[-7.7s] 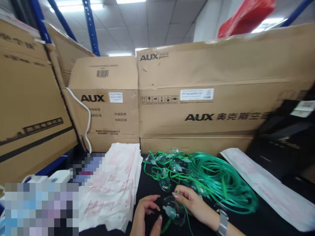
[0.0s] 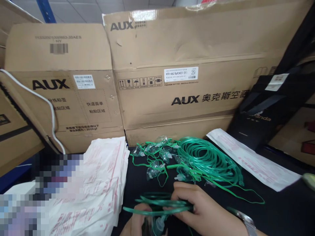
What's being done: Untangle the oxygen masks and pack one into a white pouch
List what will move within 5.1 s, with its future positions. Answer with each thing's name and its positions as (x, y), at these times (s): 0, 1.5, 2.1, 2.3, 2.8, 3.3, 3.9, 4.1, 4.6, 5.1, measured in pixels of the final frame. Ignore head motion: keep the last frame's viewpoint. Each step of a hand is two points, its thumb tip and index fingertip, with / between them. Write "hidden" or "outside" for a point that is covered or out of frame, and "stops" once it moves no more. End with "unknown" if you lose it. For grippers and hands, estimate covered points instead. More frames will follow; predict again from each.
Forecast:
oxygen mask with green tubing: (158, 213) (164, 210) (143, 218) (145, 221) (137, 219) (132, 206) (149, 199) (148, 209) (158, 212) (161, 212)
right hand: (175, 208)/(178, 214) (185, 180)/(193, 187) (169, 196)/(170, 206) (169, 196)/(171, 205) (172, 186)/(172, 208) (169, 184)/(161, 187) (179, 166)/(177, 171) (178, 167)/(174, 167) (171, 180)/(168, 189) (169, 175)/(164, 188)

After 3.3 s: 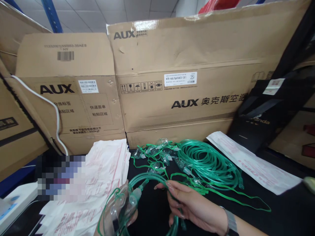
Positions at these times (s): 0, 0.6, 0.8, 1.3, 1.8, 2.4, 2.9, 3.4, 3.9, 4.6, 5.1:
oxygen mask with green tubing: (133, 206) (150, 200) (148, 210) (158, 213) (161, 213) (157, 209) (160, 209) (170, 197) (168, 190) (177, 182) (196, 181)
white pouch with red print: (98, 182) (98, 182) (98, 182) (98, 182) (98, 182) (98, 182) (98, 182) (98, 182) (99, 181) (113, 181) (118, 173)
left hand: (133, 190)/(131, 204) (139, 192)/(146, 201) (144, 187)/(144, 209) (144, 188)/(151, 204) (145, 191)/(145, 209) (141, 190)/(147, 205) (148, 195)/(146, 219) (142, 201)/(144, 182) (103, 206)/(106, 190) (66, 172)/(76, 160) (129, 201)/(138, 189)
right hand: (168, 185)/(161, 188) (179, 168)/(177, 173) (178, 169)/(174, 169) (171, 182)/(167, 191) (168, 177)/(164, 190) (165, 222)/(157, 182) (170, 178)/(172, 196) (183, 164)/(178, 173) (186, 159)/(181, 166) (196, 154)/(195, 161) (217, 146)/(214, 156)

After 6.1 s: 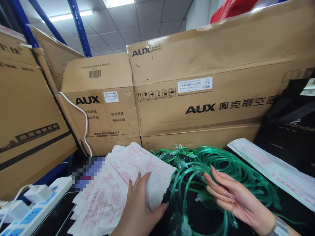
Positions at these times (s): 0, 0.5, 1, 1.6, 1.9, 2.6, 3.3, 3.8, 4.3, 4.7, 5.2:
oxygen mask with green tubing: (194, 203) (195, 208) (195, 209) (196, 209) (195, 208) (190, 207) (183, 208) (191, 212) (189, 209) (190, 209) (187, 212)
white pouch with red print: (140, 174) (142, 173) (142, 174) (139, 172) (138, 168) (143, 173) (148, 175) (151, 181) (150, 185) (145, 184) (146, 182)
left hand: (159, 201)/(151, 175) (152, 194)/(153, 182) (157, 200)/(151, 188) (151, 192)/(154, 195) (147, 200)/(156, 193) (152, 195)/(157, 202) (158, 204)/(164, 205) (165, 209)/(173, 210) (166, 215)/(176, 216) (163, 208)/(171, 206) (163, 206)/(173, 208)
right hand: (212, 173)/(212, 179) (210, 173)/(210, 182) (210, 174)/(210, 184) (209, 173)/(211, 184) (209, 173)/(210, 184) (203, 176)/(204, 187) (188, 185)/(186, 198) (183, 191)/(181, 198) (181, 193)/(186, 188) (195, 227)/(203, 233) (183, 198)/(194, 208)

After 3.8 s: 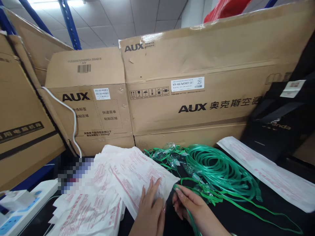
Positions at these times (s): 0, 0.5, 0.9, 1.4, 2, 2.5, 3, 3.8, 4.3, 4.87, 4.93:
oxygen mask with green tubing: (181, 210) (179, 206) (180, 206) (177, 209) (166, 206) (170, 202) (174, 200) (174, 205) (181, 199) (190, 192) (192, 193)
white pouch with red print: (144, 180) (143, 184) (138, 183) (139, 181) (131, 174) (133, 174) (137, 182) (138, 188) (154, 189) (166, 201) (166, 202)
left hand: (157, 208)/(165, 208) (158, 214)/(167, 213) (155, 207)/(163, 204) (155, 204)/(164, 206) (147, 189)/(153, 188) (151, 192)/(158, 191) (155, 207)/(163, 214) (158, 208)/(165, 219) (187, 206)/(198, 198) (172, 178)/(177, 195) (175, 183)/(179, 201)
right hand: (174, 190)/(173, 195) (173, 191)/(177, 186) (184, 224)/(192, 229) (175, 196)/(184, 205) (177, 229)/(168, 199) (169, 218)/(165, 197) (169, 208)/(166, 196) (168, 214)/(158, 206) (186, 208)/(175, 188) (220, 202)/(200, 205) (220, 194)/(202, 199)

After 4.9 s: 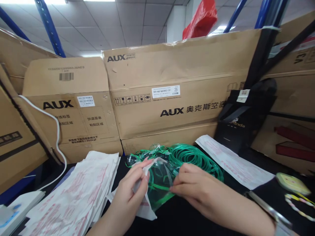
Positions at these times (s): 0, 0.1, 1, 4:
oxygen mask with green tubing: (160, 184) (162, 184) (147, 164) hidden
white pouch with red print: (140, 193) (140, 194) (144, 187) (228, 152)
right hand: (181, 188)/(167, 193) (181, 182)/(169, 188) (144, 205)/(151, 161) (212, 153)/(205, 145)

